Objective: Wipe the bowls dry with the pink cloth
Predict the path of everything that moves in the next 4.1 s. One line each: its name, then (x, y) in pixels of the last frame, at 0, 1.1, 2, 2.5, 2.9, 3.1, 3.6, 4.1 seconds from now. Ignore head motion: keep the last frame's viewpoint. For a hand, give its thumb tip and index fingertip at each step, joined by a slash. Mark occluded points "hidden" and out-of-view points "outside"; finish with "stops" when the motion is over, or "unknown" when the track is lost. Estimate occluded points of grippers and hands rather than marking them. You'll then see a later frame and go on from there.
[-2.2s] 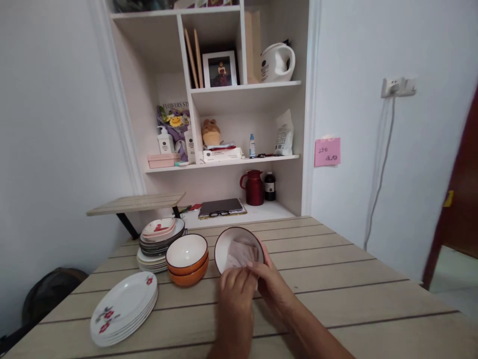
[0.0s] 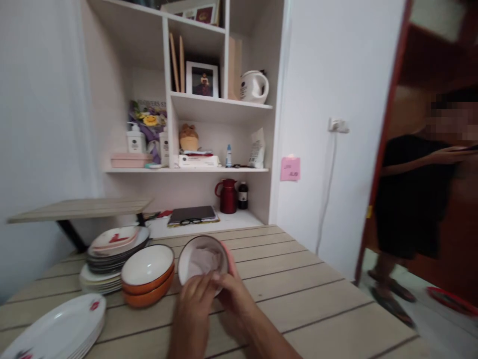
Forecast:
red bowl with white inside: (205, 265) (207, 281) (211, 279) (207, 290) (207, 289) (202, 288) (202, 276) (210, 275)
pale pink cloth: (204, 262) (199, 270) (210, 275) (203, 277) (208, 280) (205, 280) (203, 274) (210, 271)
left hand: (203, 297)/(220, 281) (202, 305)/(209, 296) (217, 311)/(229, 294) (201, 310)/(211, 300) (197, 308)/(208, 293) (195, 310)/(206, 294) (200, 299)/(213, 284) (217, 305)/(230, 288)
right hand: (214, 281)/(212, 268) (213, 282)/(214, 256) (221, 272)/(220, 249) (218, 279)/(213, 258) (218, 276)/(218, 250) (219, 279)/(215, 249) (215, 274)/(214, 254) (224, 268)/(222, 248)

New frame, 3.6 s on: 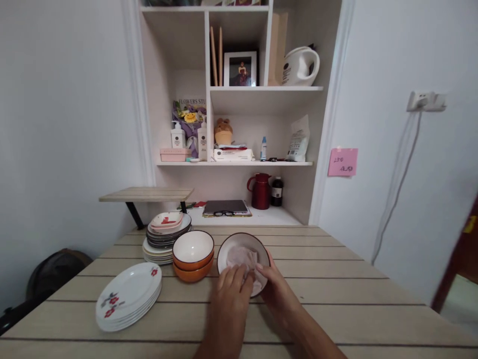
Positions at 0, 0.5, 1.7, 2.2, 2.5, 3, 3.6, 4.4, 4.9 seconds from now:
red bowl with white inside: (243, 263) (252, 264) (250, 258) (251, 266) (252, 274) (255, 259) (251, 260) (253, 265) (257, 263)
pale pink cloth: (243, 262) (250, 260) (246, 251) (247, 259) (245, 259) (247, 251) (242, 252) (251, 262) (252, 259)
left hand: (241, 285)/(253, 274) (259, 294)/(272, 280) (250, 280)/(258, 271) (259, 290)/(268, 278) (248, 295)/(260, 288) (259, 285)/(265, 272) (255, 286)/(266, 274) (255, 289)/(269, 279) (249, 285)/(266, 274)
right hand: (257, 264)/(254, 245) (267, 260)/(263, 240) (266, 262)/(261, 236) (262, 264)/(258, 242) (263, 269)/(255, 245) (265, 265)/(264, 235) (272, 269)/(268, 233) (263, 261)/(261, 245) (267, 262)/(266, 242)

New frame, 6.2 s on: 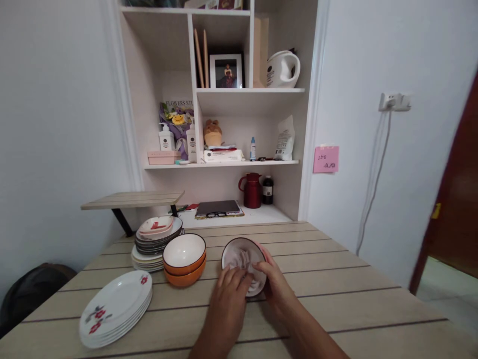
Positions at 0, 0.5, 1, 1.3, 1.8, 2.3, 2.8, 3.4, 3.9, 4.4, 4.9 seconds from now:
red bowl with white inside: (244, 266) (240, 271) (237, 262) (234, 261) (247, 265) (243, 264) (227, 258) (243, 265) (247, 265) (240, 260) (249, 268)
pale pink cloth: (240, 261) (239, 264) (233, 259) (228, 260) (240, 260) (233, 256) (223, 259) (240, 262) (235, 258) (232, 256) (241, 260)
left hand: (238, 294)/(253, 276) (237, 293)/(254, 277) (242, 285)/(252, 274) (241, 285)/(253, 272) (251, 288)/(259, 282) (244, 285)/(248, 278) (236, 282)/(243, 267) (254, 289)/(261, 277) (247, 286)/(251, 280) (249, 286)/(256, 274) (251, 287)/(259, 285)
right hand: (254, 264)/(252, 244) (250, 267)/(247, 247) (246, 269)/(252, 240) (243, 265)/(244, 242) (258, 256)/(254, 243) (252, 263)/(256, 237) (242, 268)/(246, 240) (252, 258)/(252, 244) (258, 261)/(258, 239) (247, 265)/(252, 238) (260, 265)/(252, 244)

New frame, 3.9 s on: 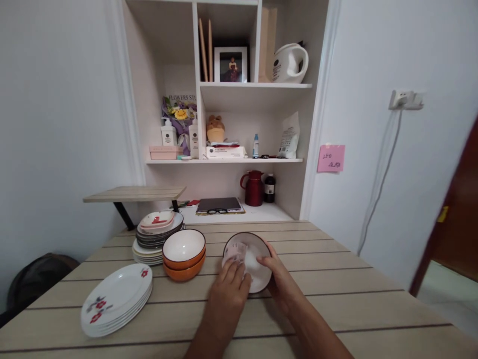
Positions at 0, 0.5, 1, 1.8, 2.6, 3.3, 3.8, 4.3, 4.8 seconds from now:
red bowl with white inside: (247, 262) (240, 257) (249, 265) (236, 257) (249, 263) (239, 259) (247, 264) (239, 258) (242, 262)
left hand: (247, 283)/(251, 277) (249, 283)/(256, 271) (251, 284)/(258, 282) (246, 280)/(252, 270) (253, 286)/(260, 280) (246, 282)/(251, 271) (256, 289)/(263, 281) (244, 280)/(252, 272) (253, 287)/(263, 274)
right hand: (259, 258)/(259, 236) (248, 262)/(254, 235) (260, 262)/(253, 242) (252, 268)/(248, 234) (260, 261)/(255, 239) (246, 267)/(256, 233) (259, 260)/(254, 240) (254, 263)/(256, 233) (253, 255)/(252, 238)

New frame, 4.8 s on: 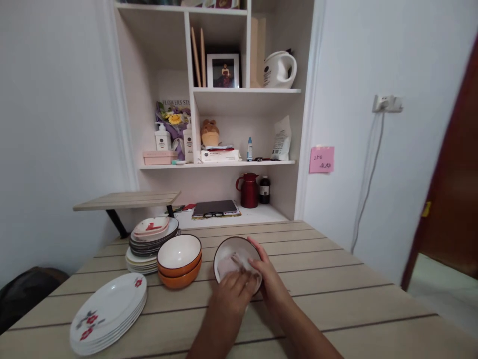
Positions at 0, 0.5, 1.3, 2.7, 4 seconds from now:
red bowl with white inside: (238, 266) (246, 270) (241, 267) (249, 270) (245, 269)
right hand: (248, 259)/(247, 240) (256, 263)/(251, 241) (251, 260)/(249, 244) (259, 265)/(252, 243) (256, 265)/(251, 241)

